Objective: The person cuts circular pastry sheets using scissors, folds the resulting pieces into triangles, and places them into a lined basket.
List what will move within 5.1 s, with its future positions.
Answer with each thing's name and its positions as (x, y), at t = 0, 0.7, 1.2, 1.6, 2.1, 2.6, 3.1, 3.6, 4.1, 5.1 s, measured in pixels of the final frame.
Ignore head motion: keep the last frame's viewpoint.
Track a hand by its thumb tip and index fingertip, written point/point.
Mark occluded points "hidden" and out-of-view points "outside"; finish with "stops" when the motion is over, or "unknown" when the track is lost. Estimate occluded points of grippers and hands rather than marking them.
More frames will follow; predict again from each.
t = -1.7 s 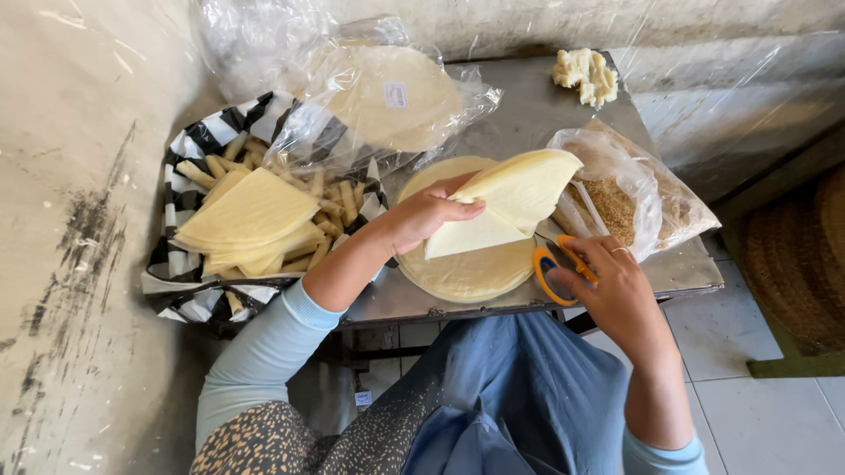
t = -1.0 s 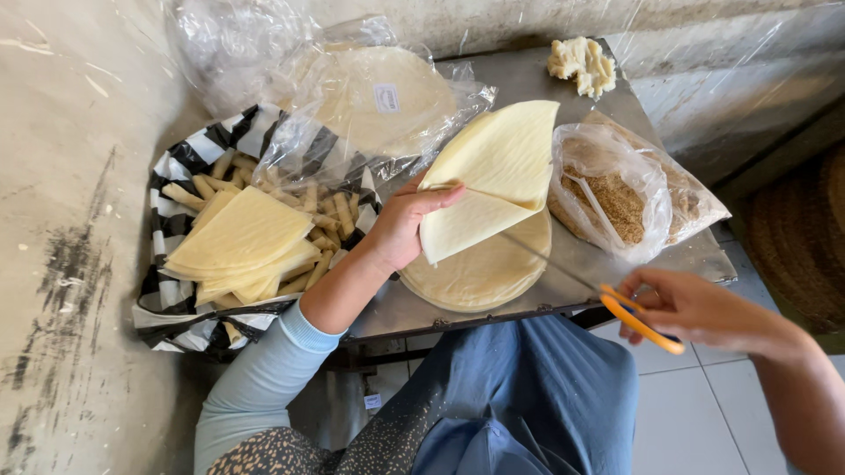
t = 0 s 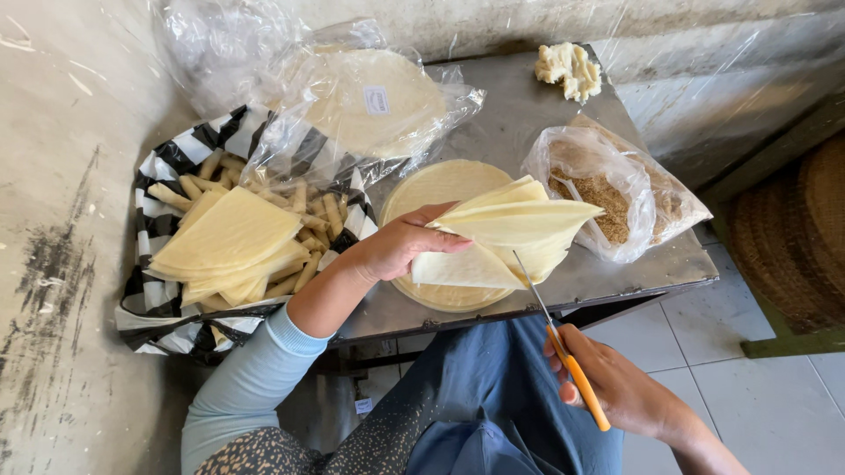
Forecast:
orange-handled scissors: (554, 335) (549, 343) (549, 346) (541, 341) (542, 334) (532, 329) (526, 325) (518, 313) (512, 308) (506, 291)
folded bunch of pastry sheets: (481, 244) (467, 249) (462, 249) (468, 253) (468, 254) (462, 258) (462, 270) (453, 270) (450, 268) (444, 272)
left hand: (460, 242)/(484, 210) (460, 222)/(469, 227) (457, 197)/(476, 221) (460, 211)/(474, 236) (463, 217)/(479, 239) (463, 213)/(473, 231) (467, 225)/(471, 244) (465, 226)/(471, 246) (458, 224)/(466, 247) (456, 225)/(465, 245)
right hand: (556, 394)/(549, 356) (558, 385)/(563, 388) (560, 384)/(563, 393) (548, 391)/(547, 372) (538, 378)/(556, 365) (543, 358)/(540, 373) (557, 356)/(523, 376) (548, 335)/(530, 363) (530, 326)/(532, 358) (521, 301)/(531, 339)

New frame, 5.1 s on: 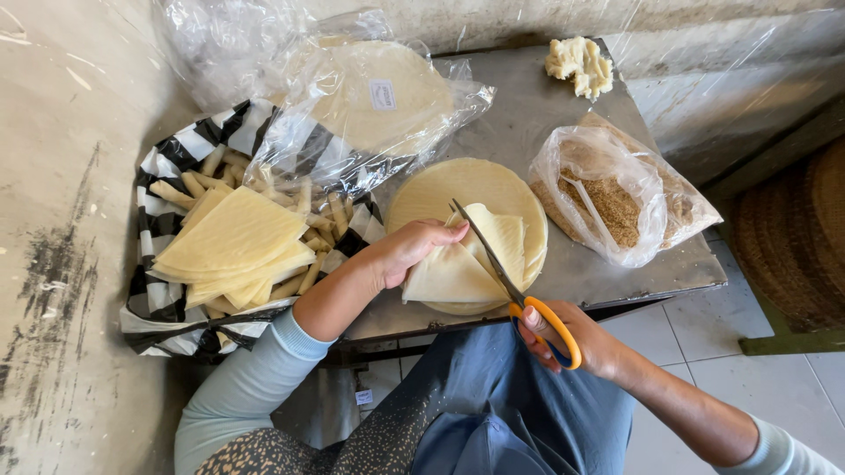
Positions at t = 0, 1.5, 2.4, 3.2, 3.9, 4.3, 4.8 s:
orange-handled scissors: (515, 294) (455, 307) (493, 297) (595, 286) (571, 343) (497, 427) (510, 416)
folded bunch of pastry sheets: (452, 272) (444, 344) (459, 360) (461, 358) (419, 306) (400, 274) (424, 311)
left hand: (465, 224)/(473, 245) (439, 290)/(460, 286) (438, 312)/(483, 293) (429, 354)/(465, 295) (389, 294)/(410, 281) (373, 265)/(392, 253) (389, 294)/(401, 272)
right hand: (531, 305)/(539, 343) (463, 328)/(482, 301) (469, 333)/(484, 313) (495, 344)/(517, 311) (555, 438)/(504, 369) outside/(482, 465) (564, 474)/(493, 457)

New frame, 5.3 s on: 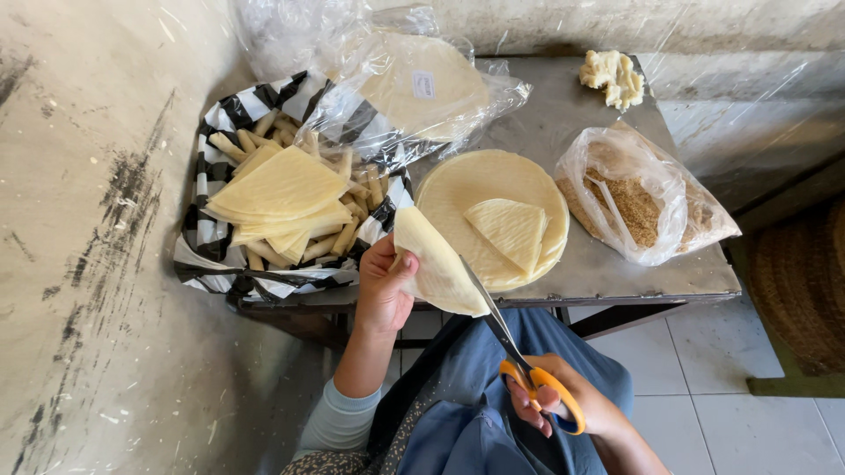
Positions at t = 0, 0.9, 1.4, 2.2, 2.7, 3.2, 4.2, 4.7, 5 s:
orange-handled scissors: (514, 354) (503, 360) (495, 355) (489, 349) (493, 339) (492, 339) (541, 304) (502, 161) (482, 170)
folded bunch of pastry sheets: (437, 268) (461, 300) (454, 306) (454, 310) (458, 307) (457, 308) (455, 302) stops
left hand: (408, 255)/(419, 232) (445, 287)/(452, 273) (438, 291)/(446, 279) (442, 296)/(453, 284) (448, 295)/(455, 284) (447, 296)/(457, 281) (441, 291)/(452, 277) stops
right hand: (549, 392)/(524, 399) (535, 408)/(493, 391) (528, 402)/(490, 393) (513, 388)/(479, 373) (515, 378)/(486, 372) (512, 378)/(487, 377) (530, 336)/(529, 344) (510, 192)/(537, 166) (505, 191)/(514, 176)

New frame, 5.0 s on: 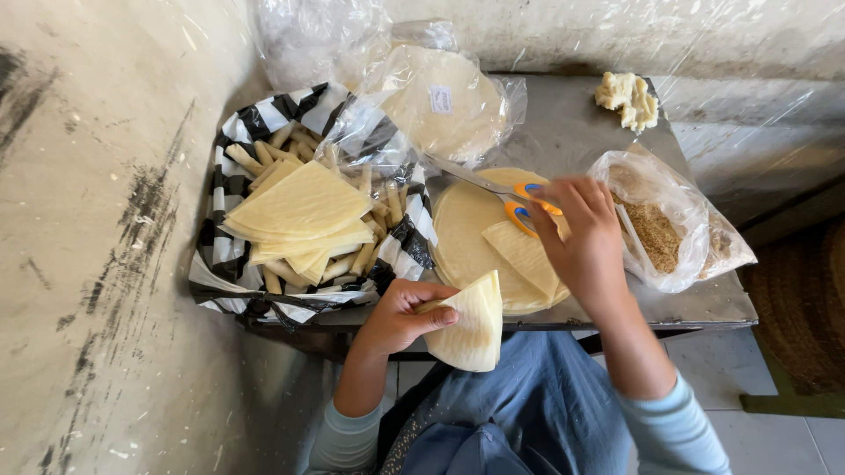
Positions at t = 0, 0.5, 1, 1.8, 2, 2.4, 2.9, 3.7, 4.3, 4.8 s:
folded bunch of pastry sheets: (471, 326) (465, 327) (460, 323) (468, 321) (464, 314) (463, 320) (466, 310) stops
wedge of pastry sheets: (523, 253) (523, 253) (523, 253) (523, 253) (523, 253) (523, 253) (523, 253) (531, 261) (527, 265) (541, 274)
left hand: (454, 316)/(465, 300) (454, 309)/(464, 296) (456, 286)/(470, 286) (456, 293)/(462, 294) (449, 286)/(457, 286) (446, 282)/(468, 274) (453, 287)/(468, 285) (452, 288)/(467, 286) (455, 286)/(468, 283) (456, 278)/(467, 279)
right hand: (532, 217)/(541, 202) (479, 316)/(490, 285) (491, 317)/(477, 308) (487, 279)/(474, 279) (483, 295)/(470, 298) (469, 292)/(455, 291) (532, 217)/(523, 207) (511, 244)/(503, 225) (516, 248)/(512, 236) (536, 250)/(523, 240)

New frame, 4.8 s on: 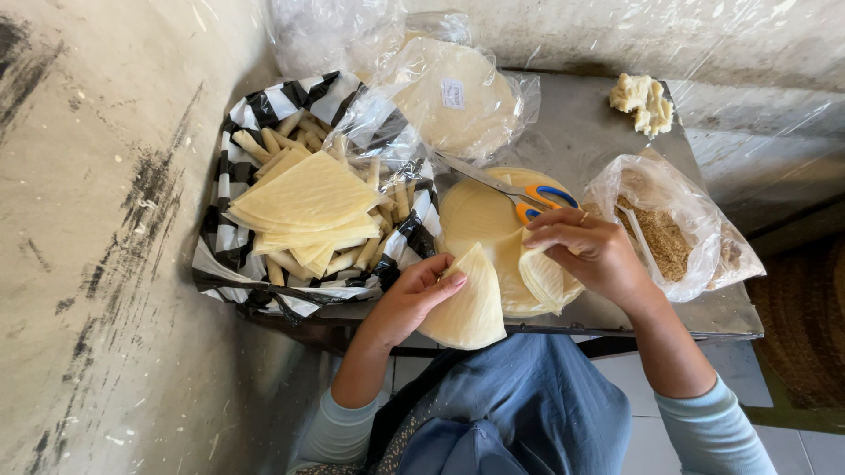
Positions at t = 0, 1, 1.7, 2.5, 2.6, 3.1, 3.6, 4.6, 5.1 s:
orange-handled scissors: (514, 193) (514, 193) (514, 193) (514, 193) (514, 193) (507, 199) (545, 175) (544, 152) (549, 154)
folded bunch of pastry sheets: (469, 303) (464, 321) (338, 218) (299, 202) stops
wedge of pastry sheets: (547, 276) (472, 318) hidden hidden hidden hidden hidden hidden hidden
left hand: (460, 276)/(472, 277) (438, 264)/(485, 276) (322, 230)/(261, 142) (276, 195)/(237, 162) (356, 258)/(344, 238) (460, 238)/(459, 208) (460, 224)/(456, 204) (542, 338)/(562, 258) (526, 361)/(546, 253)
right hand: (543, 251)/(531, 240) (499, 384)/(501, 382) (587, 277)/(624, 250) (587, 273)/(593, 262) (579, 267)/(582, 258) (526, 207)/(533, 188) (569, 185)/(567, 168) (561, 157)/(568, 141) (549, 338)/(547, 304)

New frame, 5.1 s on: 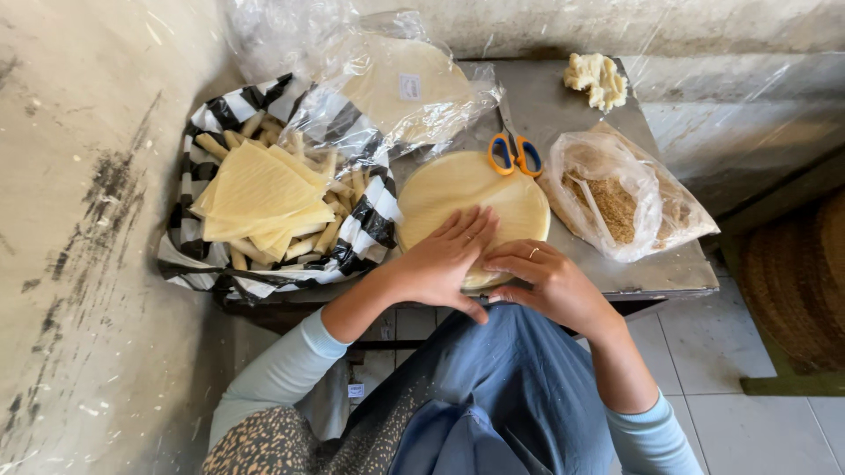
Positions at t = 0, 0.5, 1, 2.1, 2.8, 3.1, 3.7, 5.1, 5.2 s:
bunch of round pastry sheets: (473, 219) (469, 217) (468, 214) (458, 200) (461, 204) (465, 210) stops
left hand: (482, 325)/(491, 221) (463, 287)/(458, 268) (460, 260)/(453, 254) (446, 236)/(414, 175) (430, 217)/(413, 213) (438, 225)/(419, 225) (432, 214)/(418, 213) (465, 215)/(441, 164) (464, 214)/(439, 167)
right hand: (496, 298)/(490, 265) (497, 269)/(492, 259) (490, 278)/(497, 249) (481, 199)/(482, 190) (476, 199)/(488, 187) (490, 212)/(508, 209) (485, 208)/(498, 201) (489, 212)/(501, 187) (488, 210)/(501, 187)

